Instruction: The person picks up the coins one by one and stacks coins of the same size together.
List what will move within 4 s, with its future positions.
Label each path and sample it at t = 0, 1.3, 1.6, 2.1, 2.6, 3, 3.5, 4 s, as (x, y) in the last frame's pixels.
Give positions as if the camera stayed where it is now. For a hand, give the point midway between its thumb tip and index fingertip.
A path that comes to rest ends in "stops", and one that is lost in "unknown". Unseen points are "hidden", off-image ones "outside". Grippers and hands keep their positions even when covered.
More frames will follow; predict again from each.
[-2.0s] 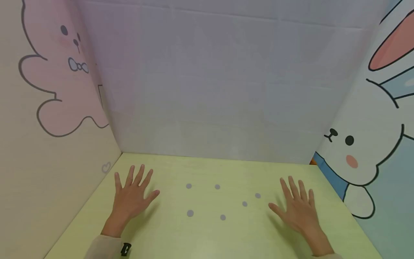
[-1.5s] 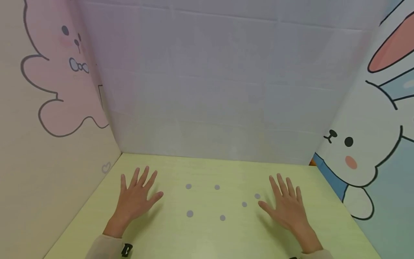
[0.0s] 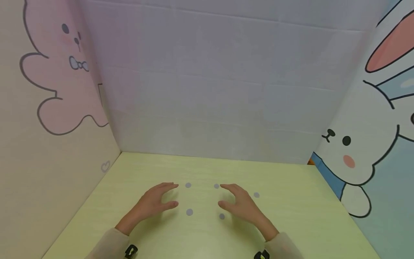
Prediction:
large silver coin: (190, 212) (190, 212) (190, 212) (190, 212) (189, 212) (187, 212) (184, 210) (180, 208)
left hand: (177, 194) (181, 208) (182, 211) (184, 213) (185, 213) (185, 211) (182, 209) (178, 207)
right hand: (218, 193) (203, 209) (199, 212) (194, 213) (191, 212) (188, 212) (185, 210) (181, 207)

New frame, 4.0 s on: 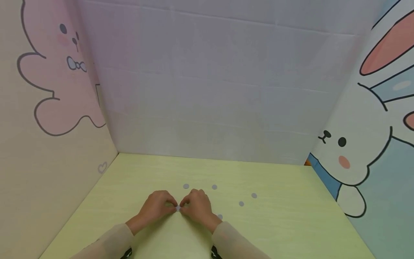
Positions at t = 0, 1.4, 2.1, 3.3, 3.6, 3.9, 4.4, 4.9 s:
large silver coin: (186, 186) (186, 186) (186, 186) (185, 188) (185, 188) (187, 189) (190, 192) (191, 195)
right hand: (179, 208) (188, 197) (187, 187) (184, 188) (184, 188) (185, 189) (189, 192) (191, 195)

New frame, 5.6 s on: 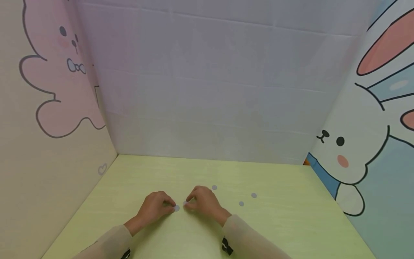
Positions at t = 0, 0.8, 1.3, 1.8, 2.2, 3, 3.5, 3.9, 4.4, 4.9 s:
large silver coin: (186, 204) (179, 207) stops
right hand: (184, 203) (179, 207) (177, 207) (176, 207) (178, 207) (178, 207) (178, 208) (178, 208) (178, 208) (202, 189)

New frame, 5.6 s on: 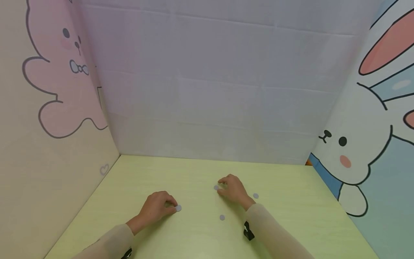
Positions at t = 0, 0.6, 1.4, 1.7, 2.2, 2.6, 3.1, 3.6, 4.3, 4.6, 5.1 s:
medium silver coin: (216, 187) (216, 188) (215, 189) (215, 190) (212, 194) (210, 198) (208, 203) (207, 207) stops
right hand: (217, 187) (216, 188) (215, 189) (214, 190) (212, 194) (209, 199) (207, 204) (206, 207) stops

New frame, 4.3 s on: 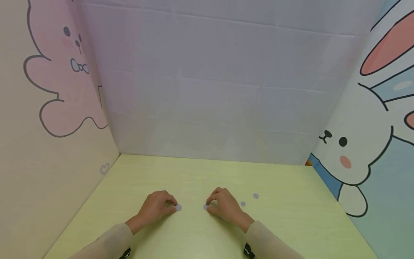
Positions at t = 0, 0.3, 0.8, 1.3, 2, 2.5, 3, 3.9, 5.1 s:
left hand: (176, 208) (175, 207) (183, 204) (197, 207) (202, 208) stops
right hand: (205, 208) (205, 208) (205, 208) (206, 207) (206, 207) (206, 207) (206, 207) (245, 189) (254, 197)

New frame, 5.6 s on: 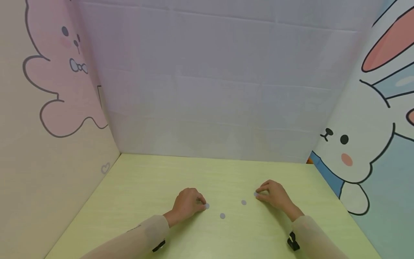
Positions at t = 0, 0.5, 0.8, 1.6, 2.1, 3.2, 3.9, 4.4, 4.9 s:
medium silver coin: (256, 194) (256, 195) (256, 195) (251, 195) (244, 196) (221, 202) (209, 205) stops
right hand: (255, 195) (255, 195) (255, 195) (250, 195) (243, 196) (220, 201) (209, 205) stops

